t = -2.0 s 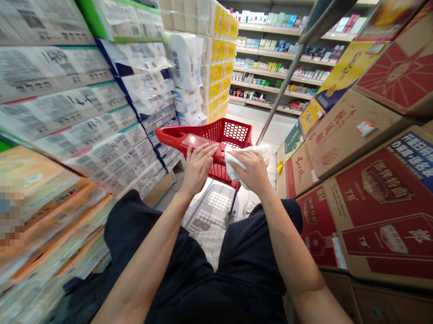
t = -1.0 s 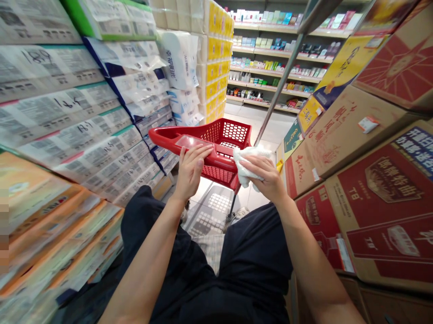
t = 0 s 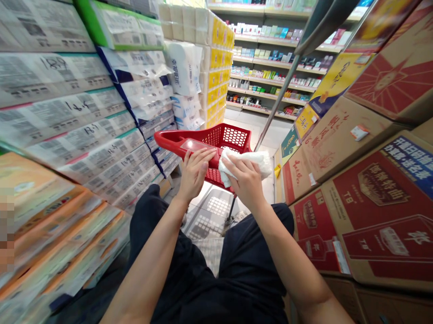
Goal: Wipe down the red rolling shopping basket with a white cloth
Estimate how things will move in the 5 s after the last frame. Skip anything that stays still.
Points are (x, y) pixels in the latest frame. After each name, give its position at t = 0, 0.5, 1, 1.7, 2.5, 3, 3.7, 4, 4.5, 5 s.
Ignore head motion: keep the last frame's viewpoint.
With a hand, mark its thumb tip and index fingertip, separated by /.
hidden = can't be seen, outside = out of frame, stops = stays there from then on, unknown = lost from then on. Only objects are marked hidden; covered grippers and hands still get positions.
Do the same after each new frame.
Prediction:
white cloth: (245, 166) (256, 170) (246, 167) (253, 169) (246, 166) (252, 168) (247, 167) (244, 165) (255, 172) (250, 172)
right hand: (228, 171)/(222, 160) (260, 167)/(253, 157) (232, 176)/(225, 164) (253, 174)/(249, 163) (222, 171)/(213, 161) (254, 173)/(248, 163) (223, 172)/(218, 161) (220, 170)/(220, 153) (255, 175)/(251, 162) (247, 176)/(244, 165)

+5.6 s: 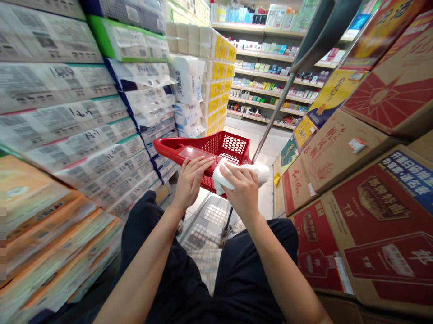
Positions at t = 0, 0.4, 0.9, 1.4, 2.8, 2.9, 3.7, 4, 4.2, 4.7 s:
white cloth: (240, 176) (246, 179) (255, 179) (242, 174) (245, 177) (240, 174) (252, 178) (254, 178) (251, 182) (237, 171)
right hand: (221, 180)/(218, 169) (242, 188)/(237, 178) (257, 182)/(256, 171) (223, 181)/(220, 167) (236, 186)/(227, 175) (222, 182)/(215, 169) (253, 183)/(251, 170) (256, 180)/(255, 169) (251, 187)/(253, 174) (219, 181)/(214, 168)

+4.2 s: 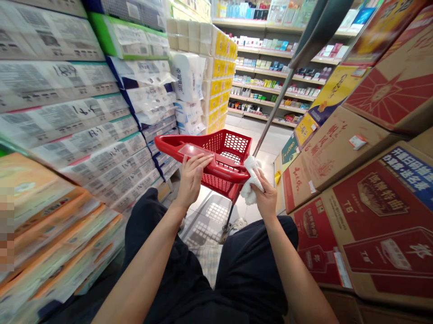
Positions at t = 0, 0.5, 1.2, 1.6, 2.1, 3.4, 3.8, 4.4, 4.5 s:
red rolling shopping basket: (216, 160) (217, 158) (217, 160) (218, 160) (216, 159) (224, 159) (232, 168) (240, 183) (240, 183)
white cloth: (251, 178) (237, 168) (253, 174) (250, 175) (238, 168) (217, 171) (216, 182) (209, 169) (204, 174)
left hand: (200, 166)/(215, 160) (200, 166)/(215, 158) (200, 165)/(216, 159) (201, 166)/(216, 159) (199, 165)/(215, 159) (188, 147)/(193, 144) (189, 158)/(190, 148) (190, 180)/(194, 169) (189, 180)/(193, 167)
right hand: (251, 183)/(253, 171) (220, 178)/(214, 165) (255, 180)/(252, 169) (246, 185)/(243, 175) (220, 179)/(213, 165) (210, 182)/(205, 168) (213, 194)/(203, 188) (211, 166)/(208, 155) (205, 168)/(204, 152)

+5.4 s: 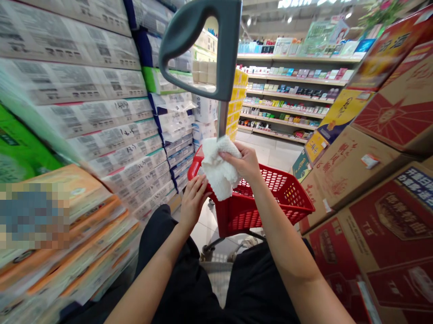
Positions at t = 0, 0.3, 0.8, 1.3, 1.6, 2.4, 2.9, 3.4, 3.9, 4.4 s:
red rolling shopping basket: (250, 196) (251, 190) (253, 193) (257, 193) (257, 194) (254, 193) (251, 190) (252, 193) (243, 189) (238, 186)
white cloth: (220, 166) (222, 190) (220, 193) (217, 186) (214, 163) (213, 162) (215, 183) (225, 137) (217, 151) (211, 151)
left hand: (210, 193)/(209, 179) (207, 193)/(205, 177) (221, 151)/(233, 126) (224, 137)/(232, 104) (224, 139)/(234, 95) (222, 139)/(232, 95) (222, 136)/(234, 91) (226, 136)/(239, 89) (215, 129)/(226, 87) (213, 127)/(223, 86)
right hand: (221, 155)/(220, 148) (221, 185)/(220, 178) (220, 189)/(218, 181) (215, 180)/(215, 172) (214, 137)/(216, 124) (214, 140)/(213, 135) (213, 180)/(213, 174) (225, 118)/(226, 109) (224, 160)/(211, 149) (217, 158)/(200, 155)

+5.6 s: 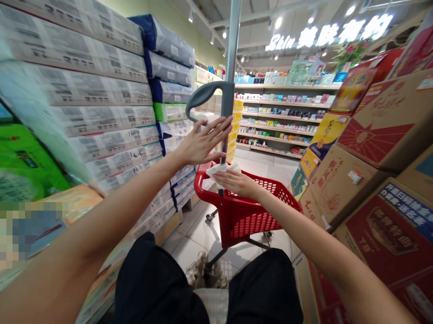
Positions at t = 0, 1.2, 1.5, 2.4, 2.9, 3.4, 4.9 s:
white cloth: (222, 174) (227, 153) (225, 185) (227, 147) (219, 173) (225, 185) (220, 172)
left hand: (225, 156)/(234, 126) (213, 146)/(230, 130) (210, 144)/(231, 131) (207, 142)/(231, 131) stops
right hand: (226, 184)/(212, 181) (235, 166)/(220, 161) (231, 197)/(218, 197) (235, 161)/(220, 156) (232, 182)/(218, 180) (230, 197)/(218, 195) (232, 178)/(217, 176)

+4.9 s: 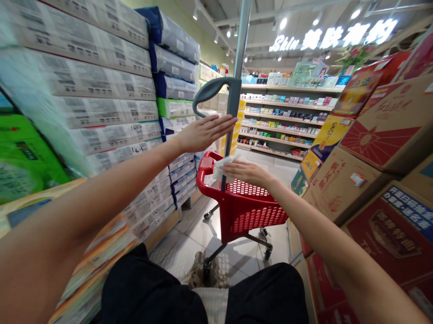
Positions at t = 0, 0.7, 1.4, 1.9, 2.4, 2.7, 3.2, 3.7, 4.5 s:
red rolling shopping basket: (245, 197) (244, 196) (245, 195) (247, 193) (239, 195) (229, 195) (218, 197) (219, 196) (222, 195)
white cloth: (223, 169) (228, 155) (253, 193) (246, 201) (254, 209) (240, 209) (233, 211) (233, 211) (219, 206)
left hand: (211, 137)/(235, 126) (213, 136)/(235, 125) (222, 184)/(235, 176) (226, 198)/(231, 188) (211, 198)/(218, 189) (197, 203)/(205, 189) (187, 211)/(195, 194) (188, 210)/(196, 192) (191, 210)/(198, 193)
right hand: (235, 176)/(220, 174) (237, 164)/(222, 161) (261, 193)/(251, 182) (231, 203)/(230, 188) (243, 212)/(238, 198) (229, 213)/(223, 198) (222, 217)/(215, 202) (222, 216)/(216, 201) (208, 211)/(201, 196)

